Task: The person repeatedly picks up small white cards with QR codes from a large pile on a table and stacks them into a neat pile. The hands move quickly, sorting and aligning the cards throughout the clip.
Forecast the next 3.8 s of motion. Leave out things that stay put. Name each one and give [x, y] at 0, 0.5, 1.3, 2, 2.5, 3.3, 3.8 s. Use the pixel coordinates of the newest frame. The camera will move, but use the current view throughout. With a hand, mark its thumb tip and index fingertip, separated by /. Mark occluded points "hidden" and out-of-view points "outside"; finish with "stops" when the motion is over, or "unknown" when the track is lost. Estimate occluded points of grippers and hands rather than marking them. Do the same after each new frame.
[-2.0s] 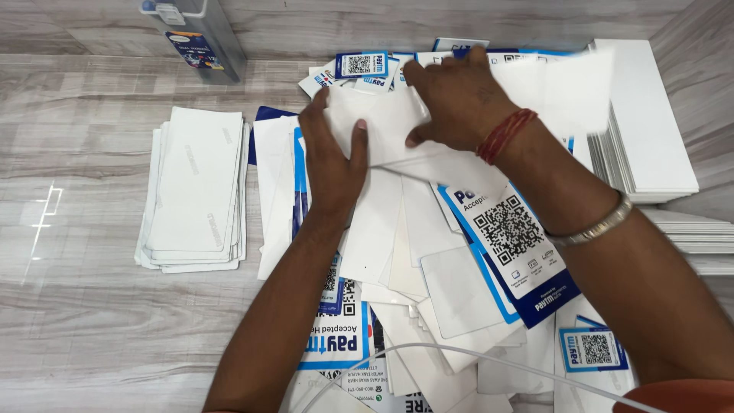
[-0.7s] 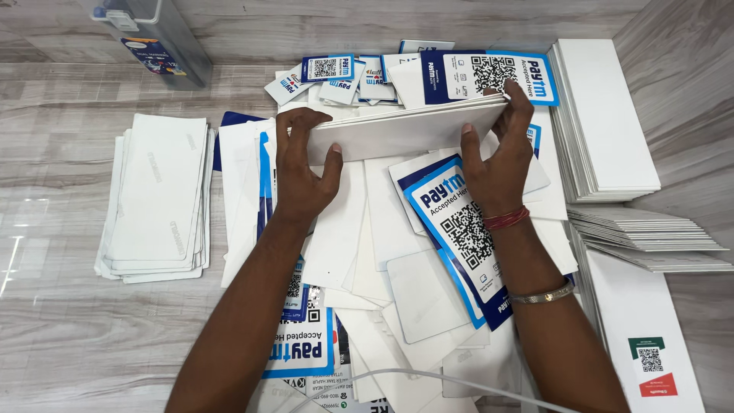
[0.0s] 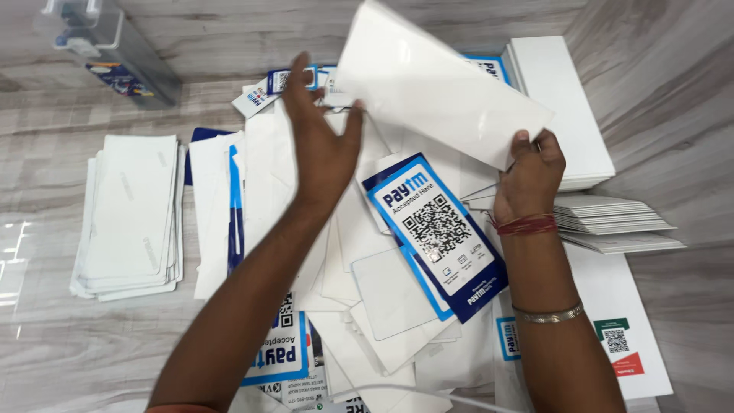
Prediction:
bundle of long white cards: [442, 89] [588, 93] [564, 95] [559, 107] stops
bundle of long white cards: hidden hidden hidden hidden hidden [315, 204] [302, 196]
large blue Paytm QR sticker: [436, 232] [436, 232] [436, 232] [436, 232] [451, 224] [442, 223] [440, 223]
left hand: [359, 105]/[301, 56] [574, 96]/[540, 91] [590, 86]/[531, 71] [387, 185]/[381, 162] [323, 177]/[288, 150] [313, 175]/[277, 169] [291, 169]/[257, 148]
right hand: [518, 130]/[519, 124] [624, 136]/[622, 130] [621, 109]/[624, 113] [539, 109]/[561, 97] [367, 218]/[386, 166] [323, 212]/[347, 160] [336, 195]/[345, 159]

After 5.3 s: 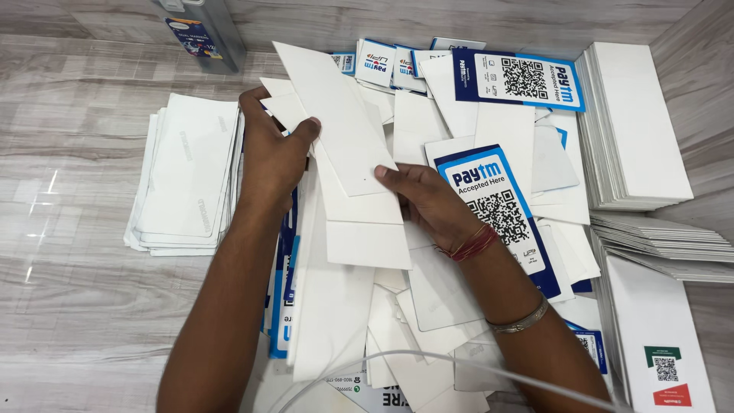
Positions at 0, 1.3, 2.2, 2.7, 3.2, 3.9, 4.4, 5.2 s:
bundle of long white cards: [342, 155] [416, 169] [400, 180] [389, 181] [438, 158] [423, 137] [437, 101] [647, 93]
left hand: [316, 123]/[272, 91] [334, 285]/[318, 209] [330, 110]/[318, 118] [308, 108]/[275, 89] [287, 110]/[303, 97] [364, 135]/[335, 98] [378, 85]/[369, 59] [622, 97]/[578, 111]
right hand: [383, 171]/[371, 189] [455, 182]/[452, 158] [424, 178]/[439, 154] [432, 202]/[444, 165] [474, 169]/[468, 152] [484, 156]/[520, 116] [497, 127]/[500, 95] [601, 179]/[648, 132]

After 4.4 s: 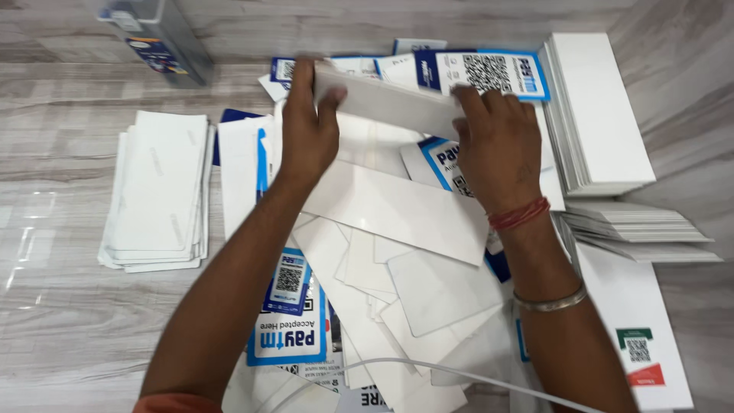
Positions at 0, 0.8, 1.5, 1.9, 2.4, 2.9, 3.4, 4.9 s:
bundle of long white cards: [396, 103] [602, 82] [594, 86] [596, 102] stops
bundle of long white cards: hidden hidden hidden hidden hidden [343, 161] [334, 148] [254, 138]
large blue Paytm QR sticker: [464, 189] [464, 189] [464, 189] [477, 186] [501, 185] stops
left hand: [340, 92]/[328, 67] [578, 88]/[543, 103] [601, 99]/[560, 67] [449, 174]/[448, 151] [311, 151]/[277, 129] [305, 140]/[286, 136] [340, 163]/[313, 155] [230, 123]/[180, 93]
right hand: [459, 124]/[458, 93] [567, 169]/[608, 120] [574, 162]/[611, 122] [461, 224]/[473, 179] [386, 193]/[414, 144] [358, 184]/[400, 154] [344, 177]/[379, 142] [356, 163]/[392, 127]

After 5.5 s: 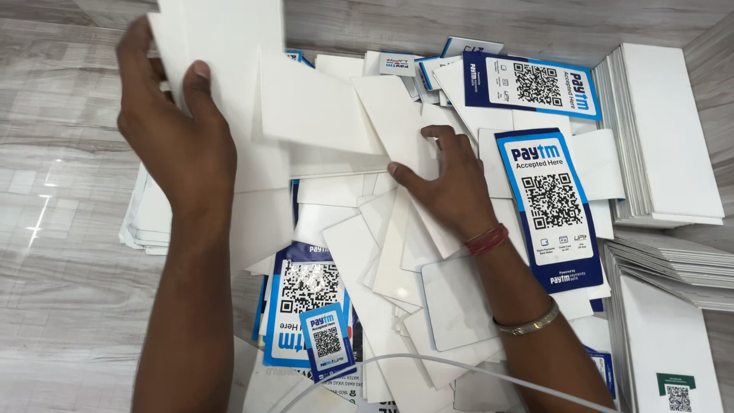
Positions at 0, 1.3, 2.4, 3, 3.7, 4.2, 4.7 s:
bundle of long white cards: [247, 115] [398, 189] [397, 189] [397, 162] [419, 190] [461, 174] [476, 122]
left hand: [201, 76]/[164, 32] [358, 162]/[336, 131] [403, 185]/[338, 171] [439, 207]/[366, 142] [425, 243]/[398, 161] [363, 305]/[413, 167] [423, 218]/[412, 151]
right hand: [389, 170]/[426, 130] [416, 160]/[446, 124] [432, 152]/[435, 124] [443, 144]/[419, 125] [465, 138]/[417, 136] [543, 119]/[483, 103] [505, 108]/[447, 108]

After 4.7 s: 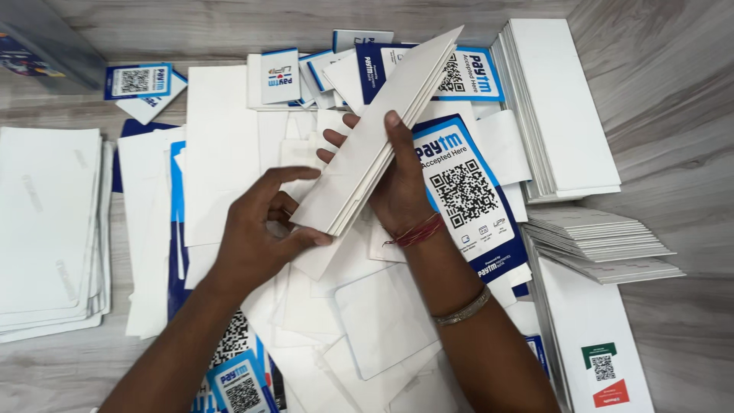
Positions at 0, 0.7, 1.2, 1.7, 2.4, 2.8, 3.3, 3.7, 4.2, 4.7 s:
bundle of long white cards: [376, 135] [367, 130] [365, 133] [388, 138] [375, 192] [457, 138] [555, 81] [563, 99] [578, 102] [578, 104]
left hand: [338, 247]/[316, 174] [351, 275]/[333, 192] [358, 286]/[342, 186] [360, 264]/[344, 171] [337, 286]/[340, 196] [454, 216]/[445, 162] [515, 176]/[510, 143] [559, 197]/[516, 128] [569, 194]/[516, 163] [543, 204]/[521, 160]
right hand: [399, 119]/[350, 120] [376, 130]/[353, 118] [389, 117]/[337, 119] [427, 115]/[359, 105] [435, 114]/[427, 79] [440, 99]/[480, 58] [520, 90]/[572, 48] [592, 185]/[606, 130] [581, 185]/[590, 149] [570, 198]/[591, 149]

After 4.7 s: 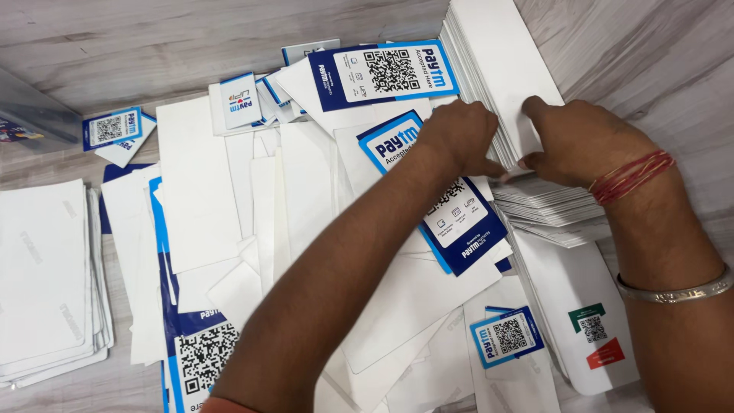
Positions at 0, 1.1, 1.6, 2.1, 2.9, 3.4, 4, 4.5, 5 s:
bundle of long white cards: [514, 78] [506, 83] [505, 95] stops
loose bunch of white cards: hidden hidden hidden [364, 181] [330, 188] [300, 182] [261, 157] [230, 197] [259, 204]
small stack of white cards: hidden hidden hidden hidden hidden hidden hidden [374, 168] [370, 151]
large blue Paytm QR sticker: [436, 193] [436, 193] [330, 228] [256, 244] [178, 301] stops
large blue Paytm QR sticker: [383, 72] [383, 72] [331, 105] [177, 130] stops
left hand: [502, 179]/[477, 140] [494, 161]/[464, 133] [387, 202]/[366, 163] [320, 209]/[296, 176] [326, 228]/[328, 198] [280, 202]/[275, 182] [266, 173]/[273, 160] [172, 172]/[212, 151] [238, 198]/[270, 191]
right hand: [524, 168]/[538, 119] [490, 160]/[517, 112] [436, 179]/[451, 149] [378, 213]/[438, 180] [356, 182]/[379, 175] [367, 139]/[384, 123] [317, 183]/[330, 156] [369, 236]/[382, 167] [379, 203]/[369, 156]

